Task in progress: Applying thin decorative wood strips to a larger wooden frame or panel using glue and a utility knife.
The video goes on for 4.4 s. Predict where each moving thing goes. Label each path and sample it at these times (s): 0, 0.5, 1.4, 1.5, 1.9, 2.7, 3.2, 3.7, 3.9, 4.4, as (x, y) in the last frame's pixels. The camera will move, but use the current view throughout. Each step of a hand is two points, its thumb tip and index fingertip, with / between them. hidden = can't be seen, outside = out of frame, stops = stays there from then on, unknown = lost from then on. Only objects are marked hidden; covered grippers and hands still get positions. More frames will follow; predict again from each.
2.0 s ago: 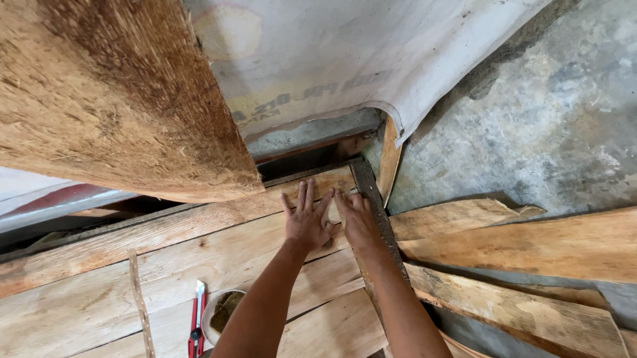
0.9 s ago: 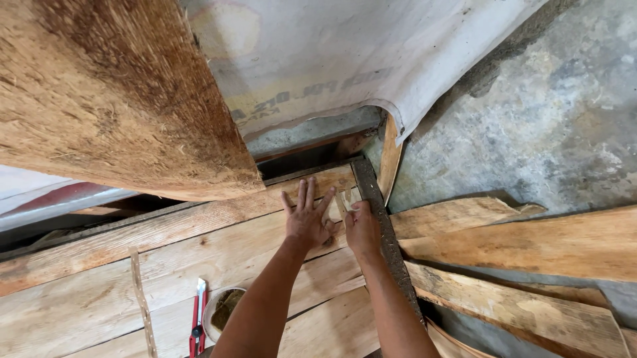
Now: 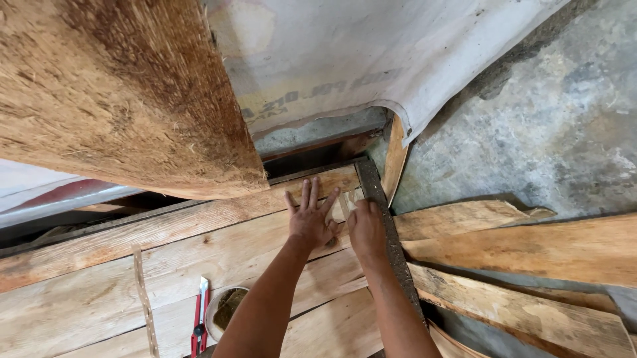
brown paper tape strip: (347, 212) (349, 214) (350, 217) (351, 222) (353, 226) (352, 223) (352, 229) (356, 233) stops
left hand: (332, 221)/(335, 188) (334, 222)/(336, 188) (330, 220)/(339, 192) (330, 220)/(338, 191) (328, 222)/(339, 194) (336, 225)/(338, 205) stops
right hand: (352, 212)/(358, 203) (356, 225)/(343, 199) (361, 224)/(355, 199) (364, 227)/(362, 201) (343, 242)/(365, 210) (352, 243)/(367, 218) (358, 262)/(369, 248) (366, 262)/(372, 257) (370, 269)/(377, 263) (366, 242)/(357, 217)

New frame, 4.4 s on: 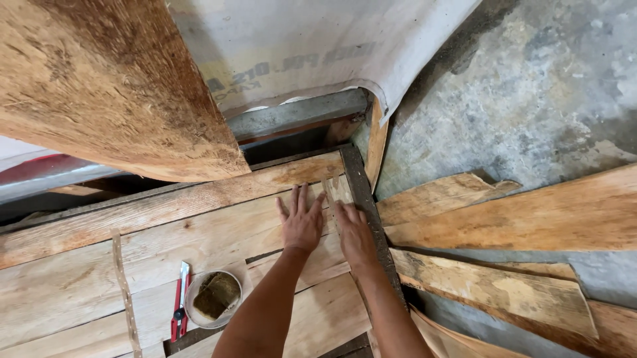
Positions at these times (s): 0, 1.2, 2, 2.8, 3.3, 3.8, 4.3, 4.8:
left hand: (321, 212)/(322, 192) (321, 212)/(324, 192) (320, 210)/(323, 191) (333, 211)/(324, 190) (338, 213)/(323, 188) (344, 223)/(324, 190) stops
right hand: (347, 225)/(337, 200) (348, 226)/(334, 202) (353, 260)/(347, 236) (351, 268)/(351, 262) (349, 272)/(349, 265) (360, 244)/(360, 233) (340, 205)/(344, 208) (333, 210)/(340, 207)

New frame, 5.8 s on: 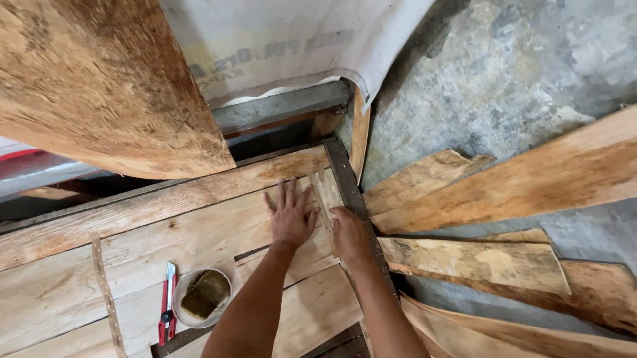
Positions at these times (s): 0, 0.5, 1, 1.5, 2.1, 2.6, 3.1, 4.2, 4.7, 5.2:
short pale veneer piece: (300, 256) (300, 256) (300, 256) (300, 256) (300, 256) (287, 267) stops
left hand: (318, 210)/(309, 186) (316, 209)/(311, 184) (315, 211)/(312, 186) (318, 210)/(313, 185) (314, 211)/(309, 195) (306, 288)/(297, 259) (281, 291)/(286, 265) (314, 263)/(314, 236) stops
right hand: (334, 219)/(332, 208) (333, 228)/(322, 205) (318, 195)/(312, 170) (329, 197)/(322, 176) (326, 218)/(318, 212) (324, 227)/(320, 211) (326, 230)/(321, 212) (326, 232)/(320, 212) (342, 219)/(332, 203) (337, 237)/(345, 233)

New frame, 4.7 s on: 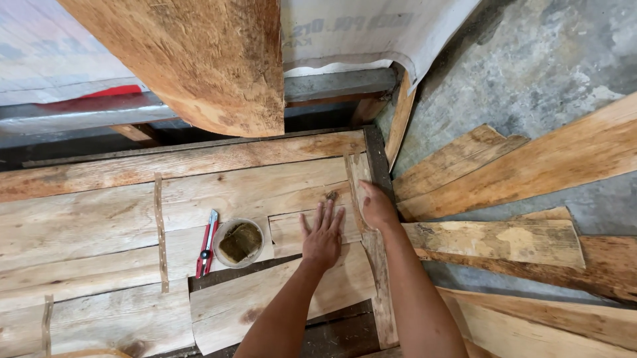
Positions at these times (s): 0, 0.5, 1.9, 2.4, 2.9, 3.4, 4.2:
brown paper tape strip: (354, 193) (353, 192) (348, 187) (346, 183) (346, 183) stops
left hand: (337, 234)/(341, 207) (335, 233)/(339, 207) (337, 219)/(337, 202) (334, 216)/(344, 192) (339, 217)/(350, 189) (339, 215)/(350, 191) (337, 215)/(350, 199)
right hand: (367, 197)/(360, 181) (361, 212)/(368, 210) (361, 205)/(362, 197) (349, 198)/(351, 202) (350, 198)/(354, 200) (349, 200)/(353, 199) (361, 213)/(369, 212)

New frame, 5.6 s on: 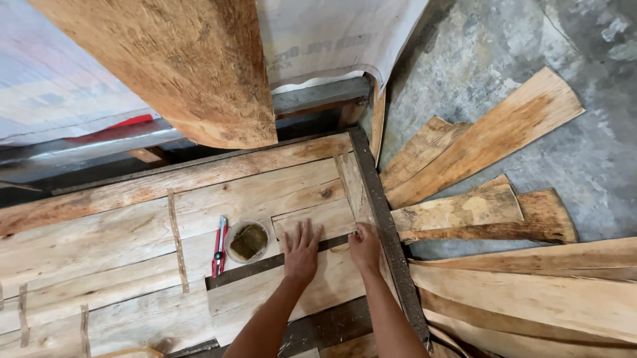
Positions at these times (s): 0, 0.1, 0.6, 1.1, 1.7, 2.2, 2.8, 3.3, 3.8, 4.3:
small brown tape scrap: (340, 250) (340, 250) (340, 250) (340, 250) (340, 250) (340, 250) (340, 250) (337, 264) stops
right hand: (350, 235)/(357, 224) (348, 237)/(357, 223) (355, 236)/(367, 223) (352, 242)/(356, 227) (352, 241)/(357, 225) (349, 242)/(354, 225) (348, 245)/(352, 222) (341, 248)/(345, 245) (347, 237)/(356, 230) (351, 233)/(358, 228)

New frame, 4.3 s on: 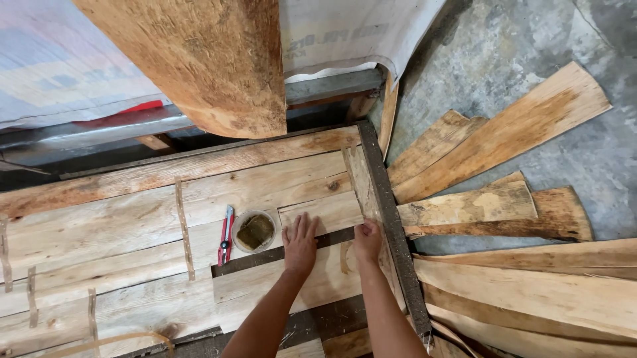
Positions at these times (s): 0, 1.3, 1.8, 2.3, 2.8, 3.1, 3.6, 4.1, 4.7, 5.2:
left hand: (314, 241)/(315, 217) (302, 242)/(312, 220) (302, 242)/(312, 220) (304, 241)/(311, 221) (301, 246)/(311, 220) (310, 247)/(315, 222) (304, 243)/(315, 219) stops
right hand: (357, 224)/(364, 219) (353, 223)/(361, 224) (359, 223)/(363, 221) (358, 221)/(361, 219) (358, 221)/(360, 219) (357, 222)/(359, 218) (357, 224)/(360, 218) (359, 221)/(362, 218) (359, 222)/(362, 219) (359, 220)/(361, 207)

